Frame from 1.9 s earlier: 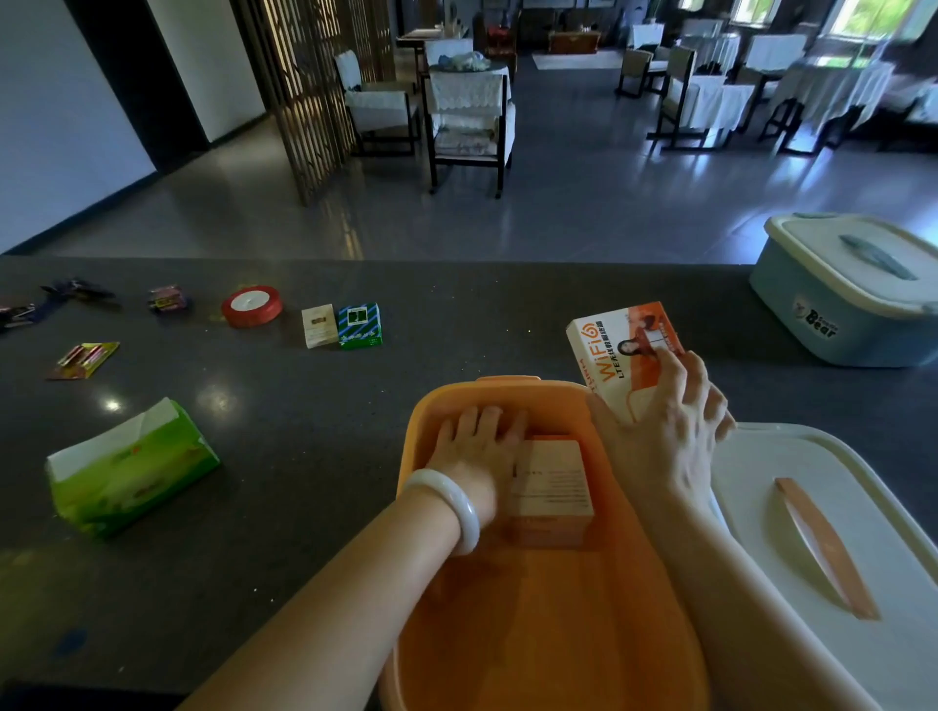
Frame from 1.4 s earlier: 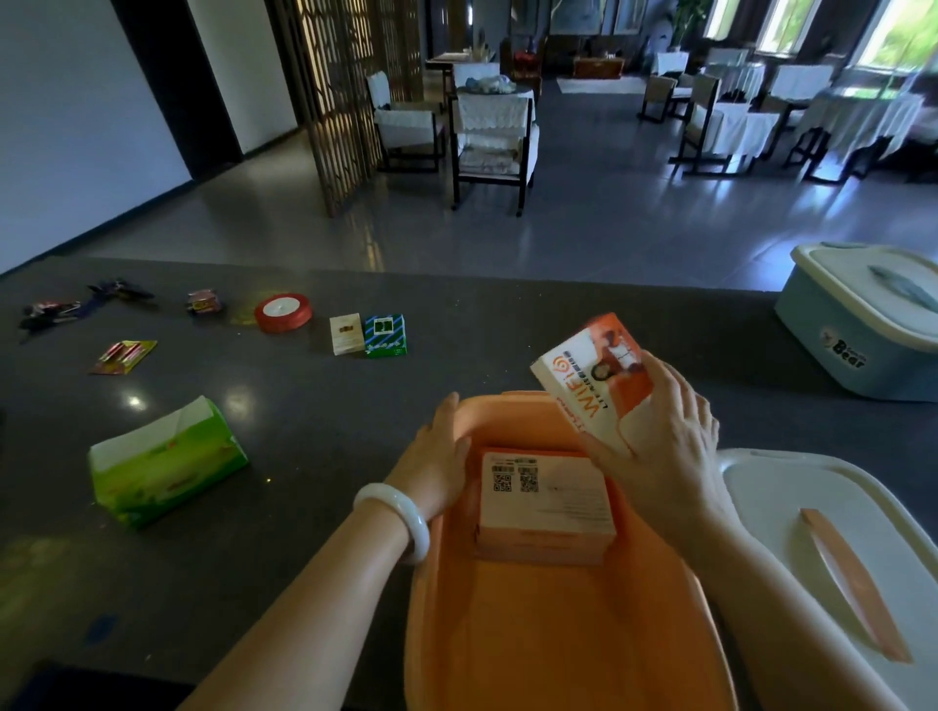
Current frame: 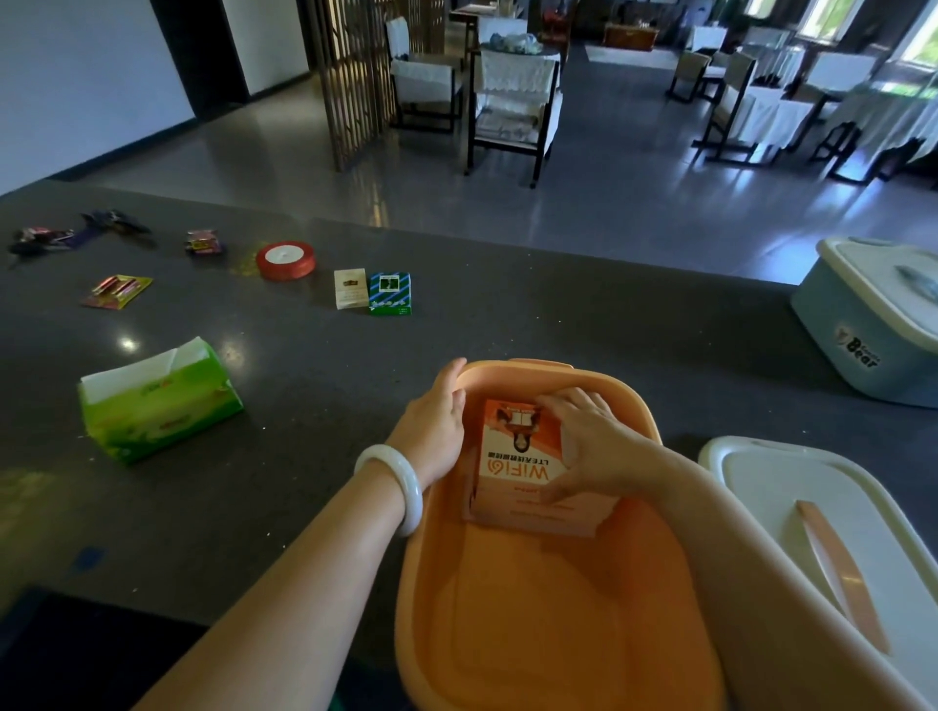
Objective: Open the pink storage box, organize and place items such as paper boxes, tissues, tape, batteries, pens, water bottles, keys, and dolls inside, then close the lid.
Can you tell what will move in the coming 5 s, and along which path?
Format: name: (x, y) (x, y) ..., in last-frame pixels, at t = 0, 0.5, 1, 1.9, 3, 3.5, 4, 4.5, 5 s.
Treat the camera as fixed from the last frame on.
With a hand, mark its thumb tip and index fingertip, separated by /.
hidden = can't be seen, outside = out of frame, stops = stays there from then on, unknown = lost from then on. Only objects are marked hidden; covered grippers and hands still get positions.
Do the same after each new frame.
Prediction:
left hand: (462, 383)/(461, 348) (463, 385)/(461, 347) (463, 383)/(461, 347) (465, 388)/(461, 348) (464, 387)/(457, 347) (460, 378)/(444, 350) (351, 378)/(344, 375) (308, 313)/(302, 281) (340, 306)/(339, 262)
right hand: (531, 494)/(528, 388) (532, 493)/(529, 390) (532, 495)/(532, 388) (498, 542)/(468, 529) (539, 543)/(490, 496) (501, 479)/(482, 443) (453, 368)/(436, 353) (339, 310)/(368, 258) (379, 315)/(388, 251)

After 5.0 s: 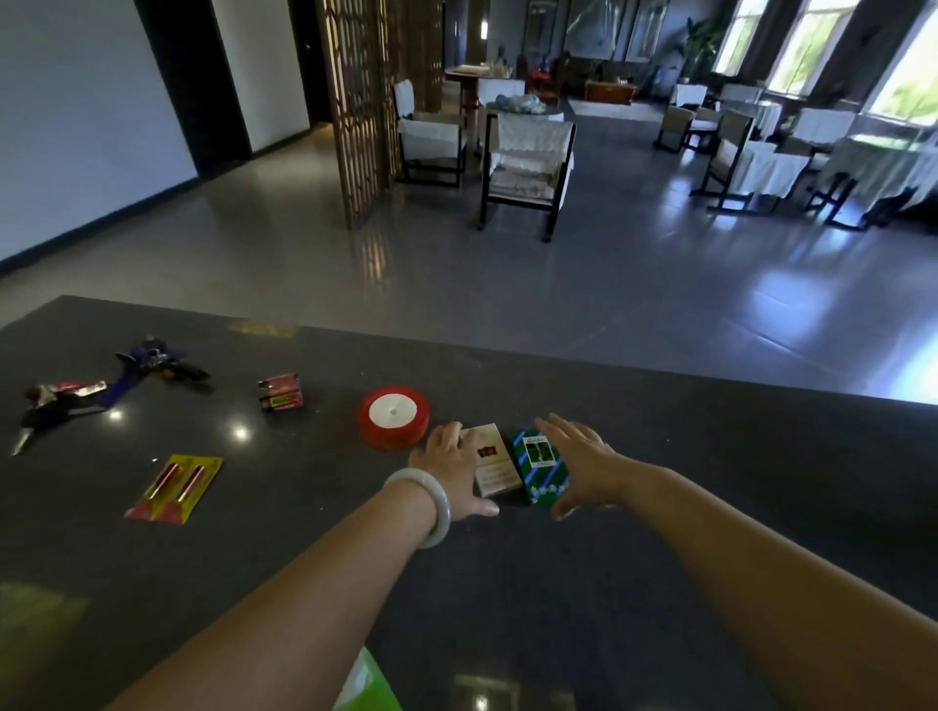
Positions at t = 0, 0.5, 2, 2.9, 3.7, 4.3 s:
cream cigarette pack: (491, 459) (496, 460) outside outside outside outside
green and blue striped box: (541, 466) (541, 467) outside outside outside outside
left hand: (496, 506)/(478, 429) (507, 494)/(487, 428) outside outside outside outside
right hand: (551, 515)/(540, 412) (541, 504)/(528, 417) outside outside outside outside

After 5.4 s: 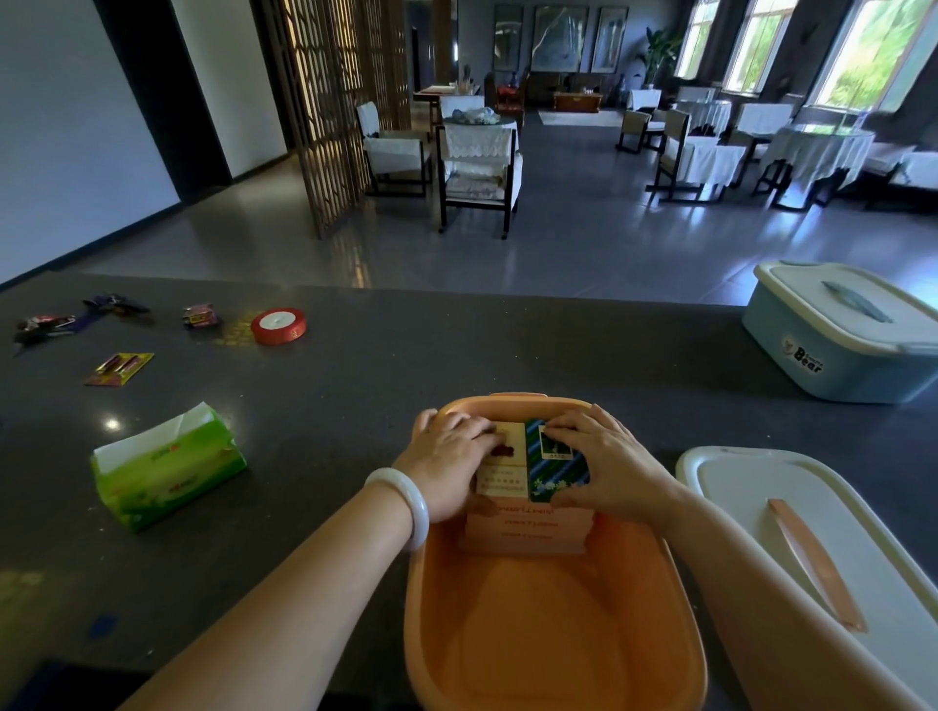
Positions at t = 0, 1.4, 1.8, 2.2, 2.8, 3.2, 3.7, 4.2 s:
green tissue pack: (167, 465) (167, 465) (167, 465) (165, 468) (177, 464) (209, 435) (395, 345) (553, 427)
flat packet with colorful dots: hidden outside outside outside outside (12, 515) (257, 397) (424, 382)
left hand: (483, 462)/(512, 426) (326, 454)/(312, 405) (126, 489)/(108, 443) outside outside outside (257, 392)/(229, 347) (448, 389)/(436, 353)
right hand: (544, 488)/(541, 418) (388, 433)/(380, 379) (203, 468)/(183, 397) (161, 512)/(110, 430) (172, 508)/(134, 422) (184, 476)/(183, 388) (372, 376)/(390, 272) (534, 471)/(539, 346)

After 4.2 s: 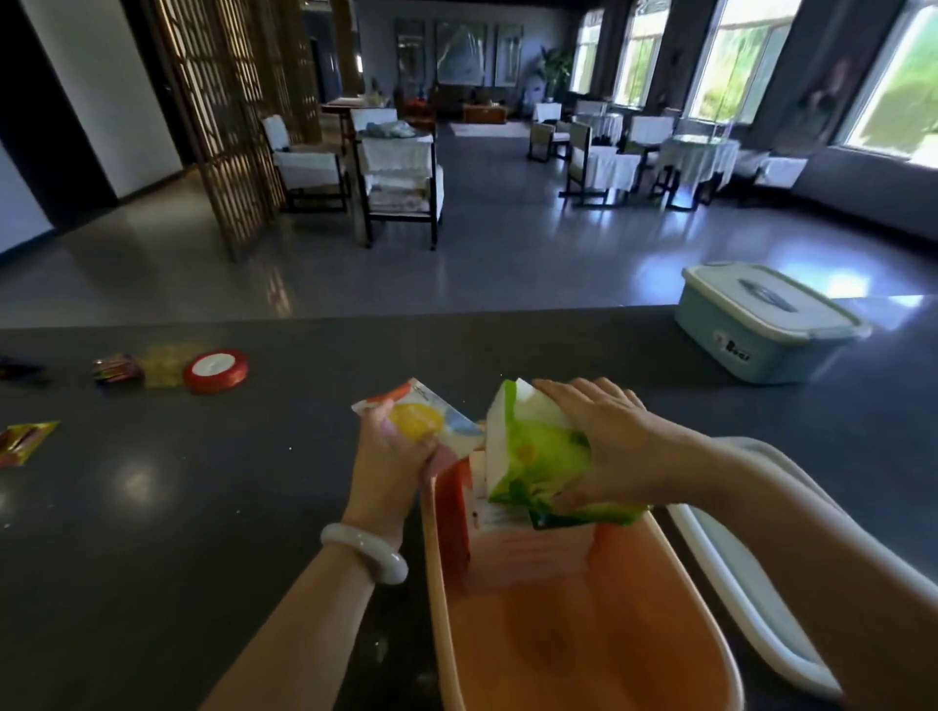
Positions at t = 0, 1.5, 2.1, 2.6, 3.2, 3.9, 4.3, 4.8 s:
green tissue pack: (557, 454) (565, 622) (558, 601) (559, 602) (560, 601) (590, 643) stops
flat packet with colorful dots: (418, 425) (447, 438) (446, 441) (447, 441) (448, 441) (553, 546) (582, 555) (578, 572)
left hand: (441, 427)/(421, 390) (449, 449)/(420, 400) (451, 451)/(423, 400) (452, 452)/(422, 401) (456, 452)/(426, 400) (542, 542)/(543, 488) (589, 610)/(571, 497) (567, 629)/(566, 524)
right hand: (546, 503)/(530, 373) (594, 686)/(524, 570) (581, 632)/(521, 541) (593, 625)/(556, 555) (591, 645)/(565, 536) (607, 491)/(605, 475) (605, 516)/(610, 515) (636, 478)/(634, 468)

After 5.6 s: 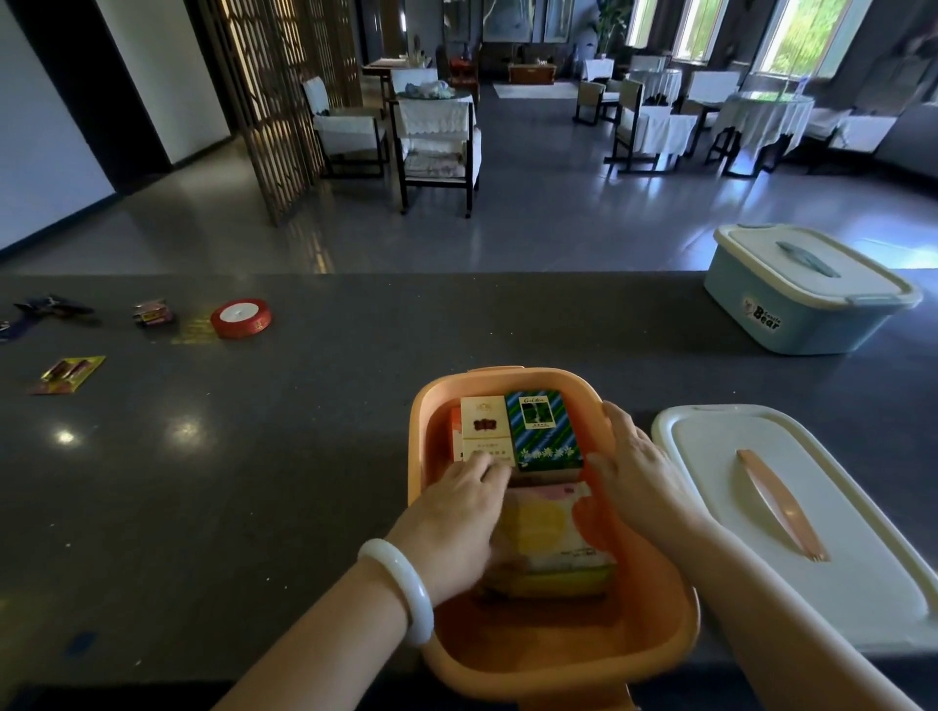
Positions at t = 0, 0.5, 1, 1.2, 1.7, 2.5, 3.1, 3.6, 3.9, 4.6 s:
flat packet with colorful dots: (545, 526) (539, 527) (549, 527) (553, 525) (555, 524) (546, 531) (543, 531) (511, 521) stops
left hand: (508, 529)/(522, 453) (568, 533)/(450, 443) (563, 542)/(486, 444) (568, 545)/(483, 444) (569, 544)/(486, 443) (536, 565)/(482, 444) (517, 519)/(478, 414) (356, 442)/(359, 384) (212, 472)/(213, 416) (161, 433)/(138, 392)
right hand: (592, 443)/(601, 396) (589, 445)/(601, 397) (585, 454)/(598, 397) (573, 459)/(595, 396) (586, 453)/(595, 397) (588, 449)/(602, 398) (582, 451)/(596, 397) (488, 389)/(464, 366) (319, 413)/(308, 376) (191, 399)/(205, 369)

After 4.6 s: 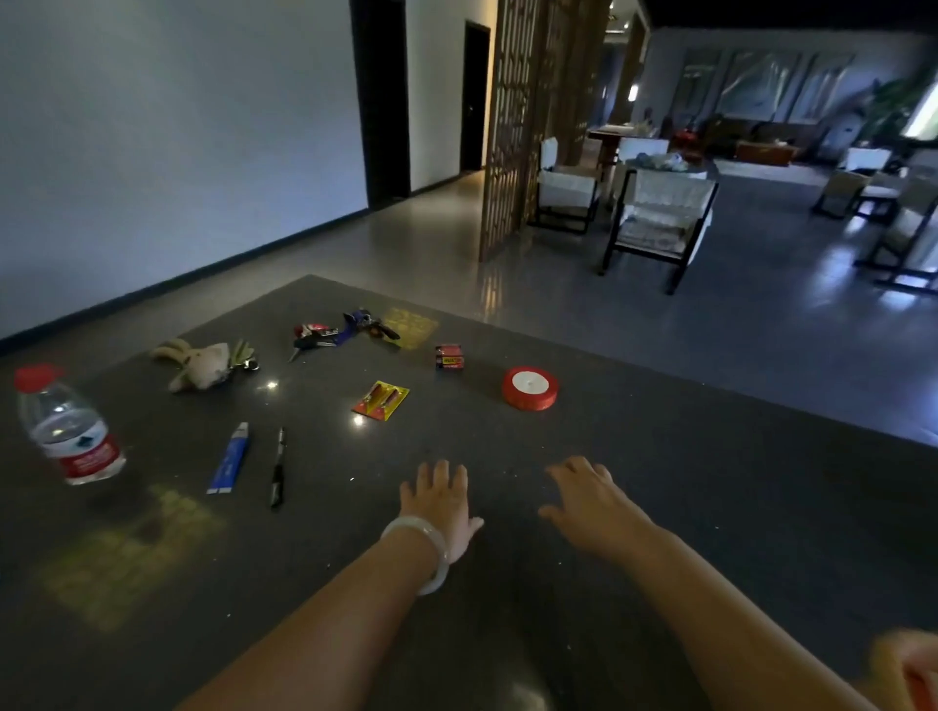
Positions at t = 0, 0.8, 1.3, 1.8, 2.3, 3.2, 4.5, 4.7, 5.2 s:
red tape roll: (531, 387) (524, 384) (573, 511) (737, 586) outside outside outside outside outside
left hand: (481, 518)/(462, 459) (497, 505)/(471, 460) (495, 507)/(470, 462) (676, 518)/(667, 538) outside outside/(903, 649) outside/(897, 647) outside/(900, 646) (874, 689)/(823, 611)
right hand: (536, 505)/(542, 465) (502, 394)/(538, 361) (540, 534)/(590, 480) (686, 610)/(764, 517) outside outside outside outside outside

